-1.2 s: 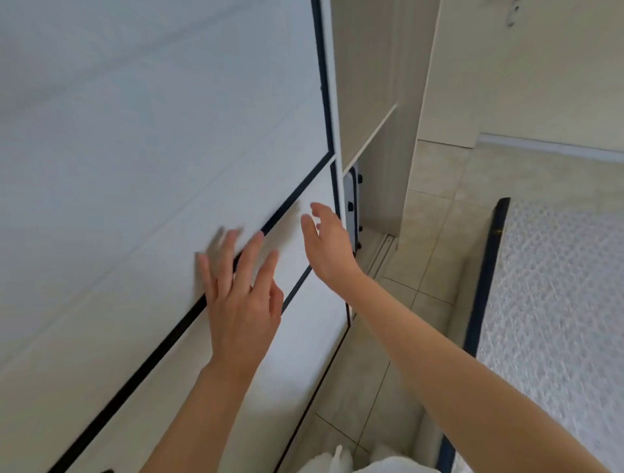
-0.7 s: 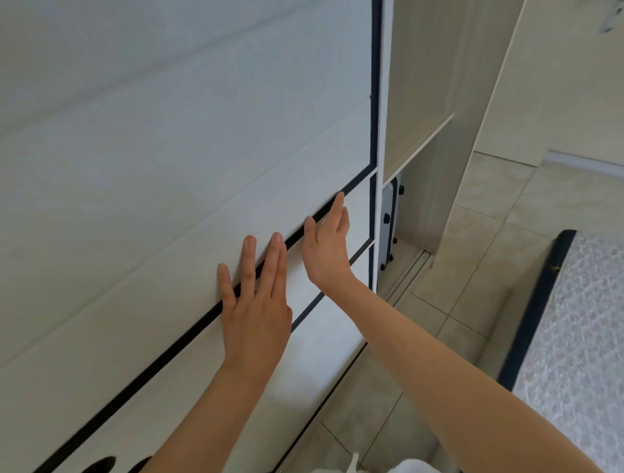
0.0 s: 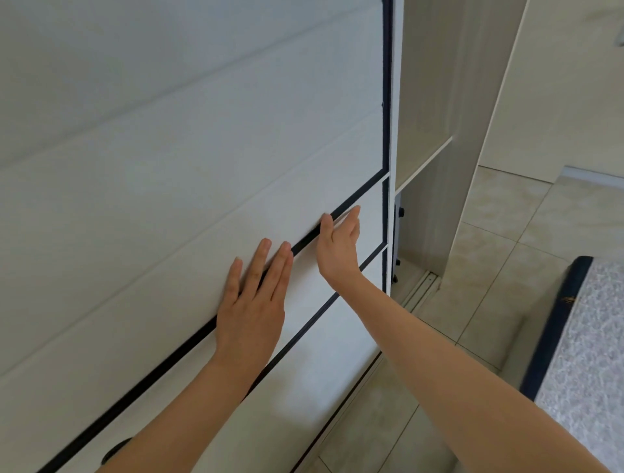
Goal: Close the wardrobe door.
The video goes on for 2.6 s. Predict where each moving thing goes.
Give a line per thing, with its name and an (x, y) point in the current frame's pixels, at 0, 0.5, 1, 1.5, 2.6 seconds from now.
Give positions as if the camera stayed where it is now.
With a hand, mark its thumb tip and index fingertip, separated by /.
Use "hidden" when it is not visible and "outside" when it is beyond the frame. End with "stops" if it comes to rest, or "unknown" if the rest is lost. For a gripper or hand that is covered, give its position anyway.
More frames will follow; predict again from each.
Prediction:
white sliding wardrobe door with black trim: (239, 229) (316, 171) (379, 119) (412, 93) (418, 87)
left hand: (268, 294)/(280, 243) (334, 229)/(347, 190) (400, 171)/(409, 133) (434, 136)/(444, 103) (457, 132)/(464, 98)
right hand: (325, 215)/(355, 209) (378, 171)/(397, 171) (430, 127)/(438, 129) (458, 102)/(467, 105) (471, 95)/(471, 99)

